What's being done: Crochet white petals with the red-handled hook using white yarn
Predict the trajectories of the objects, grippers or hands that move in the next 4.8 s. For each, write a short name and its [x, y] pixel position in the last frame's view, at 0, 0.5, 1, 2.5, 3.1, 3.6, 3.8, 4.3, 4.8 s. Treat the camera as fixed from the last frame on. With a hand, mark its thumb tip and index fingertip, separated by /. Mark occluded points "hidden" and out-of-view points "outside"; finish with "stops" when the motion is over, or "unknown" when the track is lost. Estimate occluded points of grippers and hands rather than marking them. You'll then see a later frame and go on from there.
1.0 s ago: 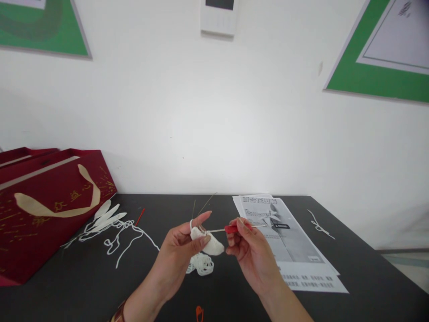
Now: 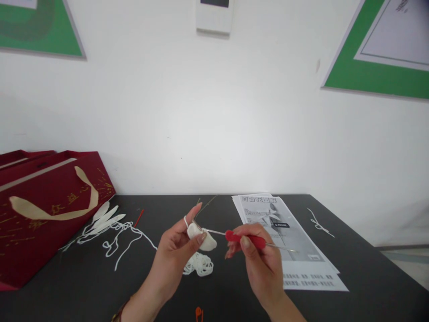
red-handled crochet hook: [243, 239] [242, 230] [232, 228] [231, 237] [245, 238] [251, 245] [251, 252] [228, 267] [224, 258]
white crocheted petal with wire: [202, 237] [203, 238] [205, 237] [209, 263] [208, 267] [207, 265] [204, 260] [201, 240] [204, 239]
left hand: [205, 234]/[199, 206] [204, 232]/[191, 199] [205, 231]/[191, 199] [214, 253]/[209, 217] [217, 258]/[210, 219] [215, 257]/[211, 218] [213, 255]/[208, 220] [207, 236]/[193, 207] [205, 235]/[188, 203]
right hand: [243, 237]/[237, 237] [245, 221]/[242, 230] [236, 223]/[230, 221] [236, 225]/[232, 233] [248, 230]/[243, 239] [250, 243]/[243, 248] [243, 253]/[234, 255] [222, 270]/[209, 257] [231, 270]/[214, 258]

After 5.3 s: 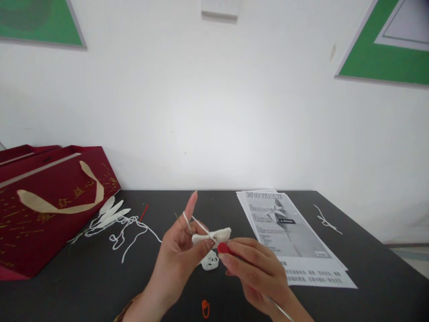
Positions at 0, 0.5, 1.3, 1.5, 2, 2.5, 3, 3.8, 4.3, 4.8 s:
red-handled crochet hook: [231, 255] [228, 255] [266, 241] [256, 233] [239, 228] [225, 255] [252, 242] [261, 251] [235, 231] [234, 229]
white crocheted petal with wire: [212, 236] [210, 235] [218, 262] [218, 258] [212, 235] [213, 233] [209, 248] [204, 283] [213, 242] [209, 237]
left hand: [215, 234]/[195, 196] [210, 233]/[198, 197] [223, 260]/[222, 215] [224, 257]/[223, 214] [215, 237]/[211, 209] [213, 231]/[208, 204] [208, 243]/[211, 206] [198, 277]/[224, 235] [215, 244]/[222, 217] [216, 233]/[211, 208]
right hand: [238, 275]/[221, 260] [238, 271]/[221, 258] [269, 236]/[258, 242] [258, 219]/[252, 229] [245, 221]/[236, 222] [232, 275]/[219, 261] [252, 245]/[246, 239] [266, 254]/[258, 255] [240, 225]/[233, 224] [239, 223]/[232, 222]

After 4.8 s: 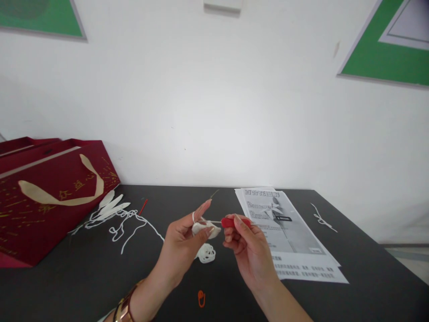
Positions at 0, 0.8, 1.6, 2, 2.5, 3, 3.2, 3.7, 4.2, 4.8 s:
red-handled crochet hook: [231, 223] [239, 233] [254, 236] [238, 224] [235, 222] [232, 220] [235, 222] [234, 238] [235, 228] [253, 232]
white crocheted petal with wire: [206, 230] [206, 242] [200, 255] [206, 241] [208, 238] [207, 232] [208, 231] [207, 234] [208, 244] [207, 247]
left hand: [214, 226]/[210, 202] [208, 232]/[210, 199] [201, 250]/[217, 210] [216, 241]/[215, 203] [218, 233]/[214, 200] [216, 230]/[212, 198] [215, 231]/[213, 201] [211, 228]/[211, 204] [217, 237]/[210, 204] [216, 240]/[208, 206]
right hand: [236, 217]/[229, 217] [237, 234]/[233, 232] [259, 235]/[251, 236] [241, 217]/[236, 219] [240, 215]/[233, 217] [237, 213]/[231, 216] [238, 214]/[231, 216] [233, 241]/[225, 233] [240, 220]/[234, 223] [257, 226]/[250, 232]

